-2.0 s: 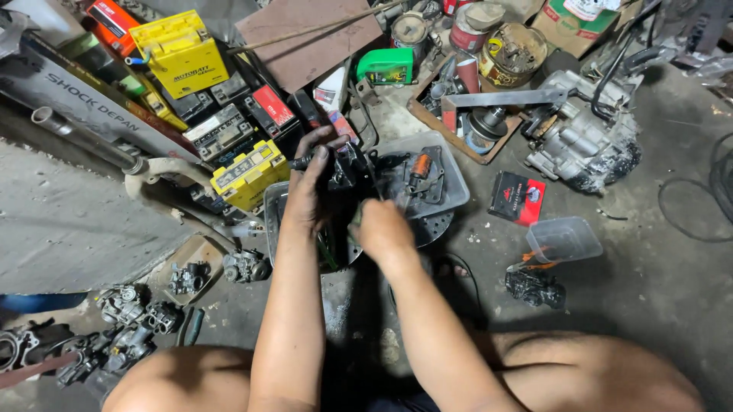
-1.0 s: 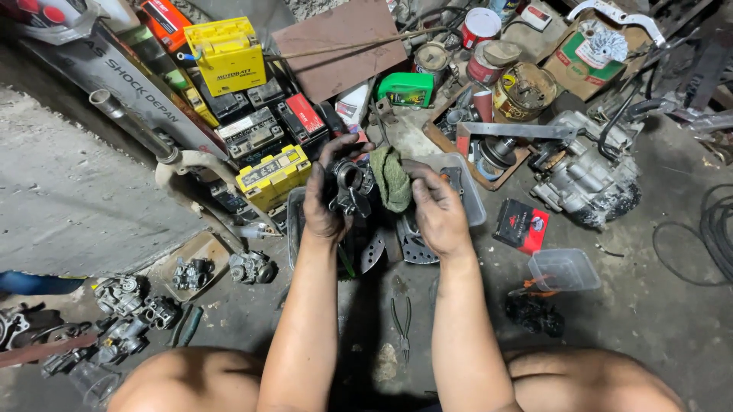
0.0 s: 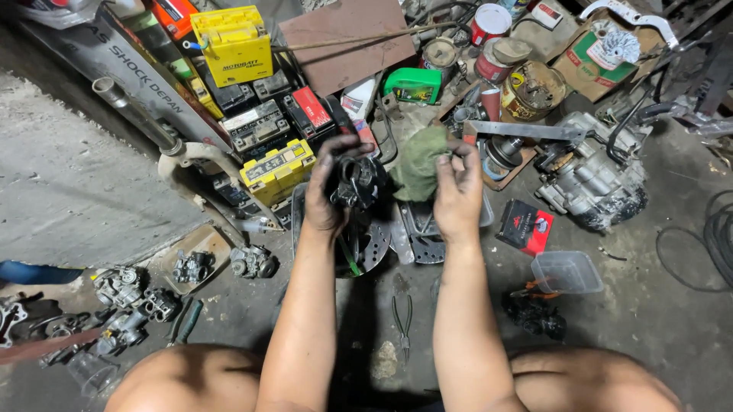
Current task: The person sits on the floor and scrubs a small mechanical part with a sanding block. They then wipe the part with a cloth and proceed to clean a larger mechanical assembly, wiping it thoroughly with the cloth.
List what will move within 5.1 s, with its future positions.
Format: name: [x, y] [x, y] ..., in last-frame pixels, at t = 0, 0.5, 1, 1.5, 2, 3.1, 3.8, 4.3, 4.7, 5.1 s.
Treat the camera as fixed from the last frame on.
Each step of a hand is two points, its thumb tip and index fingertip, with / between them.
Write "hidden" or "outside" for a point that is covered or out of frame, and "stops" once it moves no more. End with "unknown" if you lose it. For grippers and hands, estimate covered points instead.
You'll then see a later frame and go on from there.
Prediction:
black brake caliper: [359, 183] [369, 194] [361, 185] [352, 182] [351, 192] [369, 188] [398, 195] [395, 186] [394, 187] [389, 189]
green cloth rag: [419, 164] [398, 154] [390, 137] [382, 133] [397, 147] [402, 176] [470, 167] [466, 169] [459, 165] [463, 180]
left hand: [329, 163]/[356, 140] [367, 177]/[378, 143] [331, 168]/[363, 126] [326, 174]/[358, 124] [312, 172]/[363, 127] [350, 157]/[355, 132] [410, 227]/[392, 183] [393, 229]/[401, 182] [393, 223]/[408, 188] [388, 212]/[385, 181]
right hand: [443, 159]/[449, 148] [420, 170]/[427, 153] [390, 224]/[394, 219] [376, 216]/[382, 207] [430, 178]/[421, 170] [413, 210]/[411, 180] [471, 175]/[484, 149] [474, 175]/[491, 146] [483, 170]/[483, 151] [483, 168]/[485, 151]

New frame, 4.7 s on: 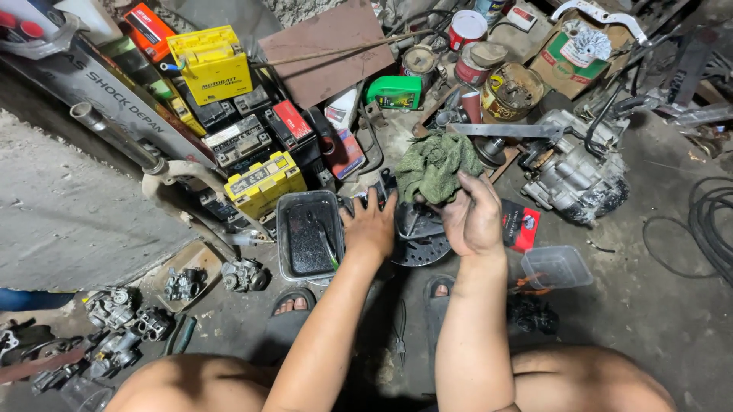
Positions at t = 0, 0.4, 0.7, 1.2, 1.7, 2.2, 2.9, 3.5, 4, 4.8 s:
black brake caliper: [378, 192] [373, 194] [373, 194] [367, 196] [371, 195] [362, 195] [367, 198] [373, 215] [361, 179] [371, 200]
green cloth rag: [436, 167] [443, 182] [440, 174] [382, 169] [392, 147] [394, 167] [397, 164] [415, 179] [407, 166] [393, 183]
left hand: [379, 228]/[392, 193] [373, 217]/[369, 186] [372, 231]/[375, 186] [377, 230]/[377, 190] [386, 244]/[377, 193] [367, 219]/[368, 194] [377, 231]/[375, 192] [380, 237]/[367, 198] [363, 190]/[347, 133] [361, 172]/[364, 148]
right hand: [459, 171]/[459, 153] [461, 169]/[462, 152] [442, 182]/[465, 149] [391, 192]/[397, 154] [403, 159]/[414, 140] [397, 176]/[412, 153] [392, 169]/[412, 139] [420, 165]/[423, 156] [411, 173]/[426, 141] [380, 187]/[378, 170]

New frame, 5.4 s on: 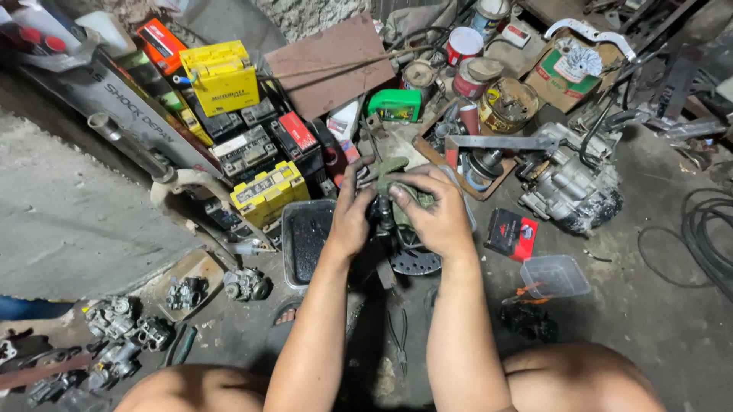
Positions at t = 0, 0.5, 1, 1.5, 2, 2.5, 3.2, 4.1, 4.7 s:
black brake caliper: [381, 213] [376, 201] [389, 207] [391, 217] [392, 224] [397, 232] [381, 194] [381, 208] [377, 188]
green cloth rag: [401, 192] [407, 201] [423, 210] [421, 196] [427, 204] [426, 214] [416, 217] stops
left hand: [376, 187]/[375, 155] [359, 181]/[354, 142] [379, 202]/[369, 150] [376, 199]/[372, 158] [388, 208]/[378, 162] [397, 220]/[394, 171] [375, 176]/[370, 174] [373, 187]/[370, 190] [371, 186]/[365, 154]
right hand: [392, 191]/[389, 178] [403, 199]/[403, 184] [409, 191]/[408, 188] [404, 190]/[405, 176] [411, 191]/[410, 179] [412, 208]/[407, 188] [419, 185]/[411, 181] [396, 197]/[403, 186] [409, 193]/[404, 182]

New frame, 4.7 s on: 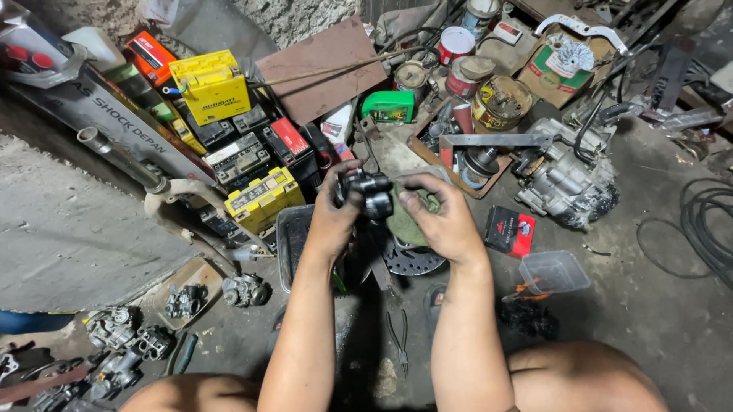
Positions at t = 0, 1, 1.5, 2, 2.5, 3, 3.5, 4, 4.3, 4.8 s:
black brake caliper: [369, 195] [366, 225] [367, 228] [359, 220] [362, 210] [368, 194] [380, 187] [371, 190] [361, 182] [366, 191]
green cloth rag: [410, 219] [403, 224] [405, 231] [402, 226] [406, 219] [406, 205] [413, 193] [405, 198] [400, 190] [394, 206]
left hand: [362, 193]/[356, 160] [349, 204]/[371, 198] [362, 195]/[374, 189] [340, 188]/[361, 187] [327, 169]/[365, 185] [325, 157]/[370, 170] [368, 162]/[383, 163] [346, 150]/[373, 158] [330, 148]/[356, 157] [341, 164]/[349, 168]
right hand: [400, 198]/[395, 187] [385, 208]/[380, 196] [384, 215]/[382, 201] [390, 208]/[387, 200] [395, 198]/[393, 185] [391, 187]/[392, 165] [397, 178]/[410, 184] [386, 185]/[399, 175] [380, 182]/[395, 170] [386, 189]/[391, 177]

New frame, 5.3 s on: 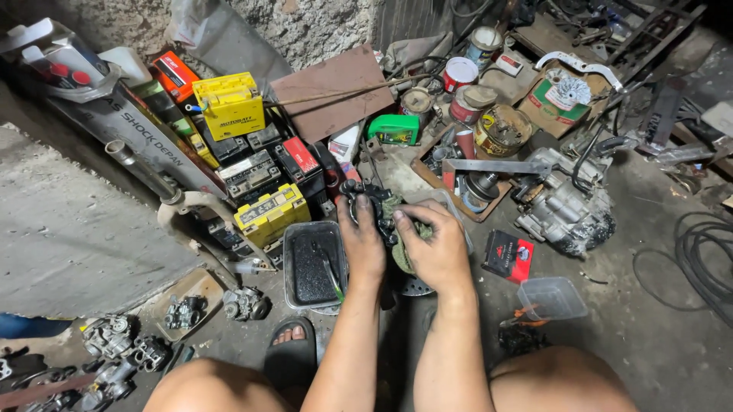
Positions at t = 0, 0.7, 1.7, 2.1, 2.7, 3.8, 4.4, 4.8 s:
black brake caliper: [373, 208] [363, 212] [368, 221] [368, 223] [370, 234] [364, 234] [360, 231] [345, 226]
green cloth rag: [404, 233] [405, 246] [405, 246] [410, 246] [410, 238] [411, 239] [405, 240] [392, 262]
left hand: [365, 197]/[344, 197] [377, 211]/[347, 192] [345, 204]/[350, 199] [343, 200]/[348, 195] [333, 202]/[386, 217] [333, 204]/[380, 214] [326, 204]/[361, 204] [304, 206]/[341, 201]
right hand: [398, 217]/[393, 212] [391, 221]/[400, 203] [386, 229]/[390, 218] [396, 235]/[402, 226] [399, 222]/[403, 212] [392, 220]/[398, 211] [389, 232]/[388, 219] [374, 252]/[371, 241]

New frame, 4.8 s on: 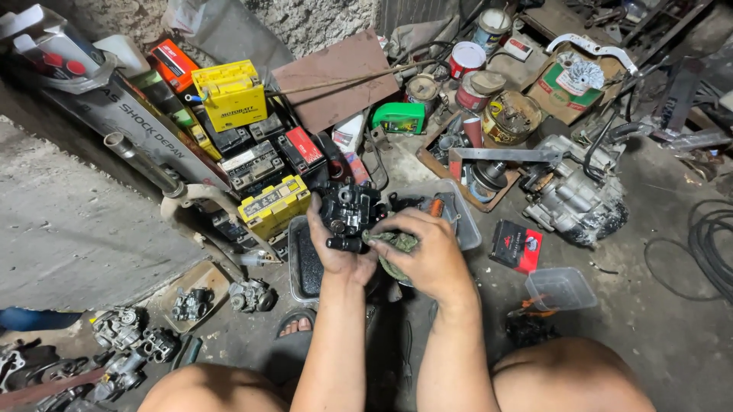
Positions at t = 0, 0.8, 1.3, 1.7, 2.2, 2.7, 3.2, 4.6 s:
black brake caliper: [349, 214] [355, 224] [358, 223] [359, 221] [365, 224] [363, 226] [372, 217] [438, 186]
green cloth rag: [396, 251] [406, 243] [404, 238] [406, 249] [418, 242] [407, 245] [411, 244] [404, 218]
left hand: [308, 194]/[345, 189] [319, 198]/[355, 186] [323, 198]/[362, 185] [320, 196]/[360, 188] [331, 202]/[369, 189] [336, 204]/[387, 186] [324, 201]/[363, 189] [413, 212]/[401, 199]
right hand: [379, 241]/[376, 229] [389, 231]/[391, 219] [387, 223]/[386, 214] [386, 238]/[384, 227] [410, 232]/[409, 222] [394, 230]/[391, 220] [384, 246]/[400, 202] [461, 188]/[450, 209]

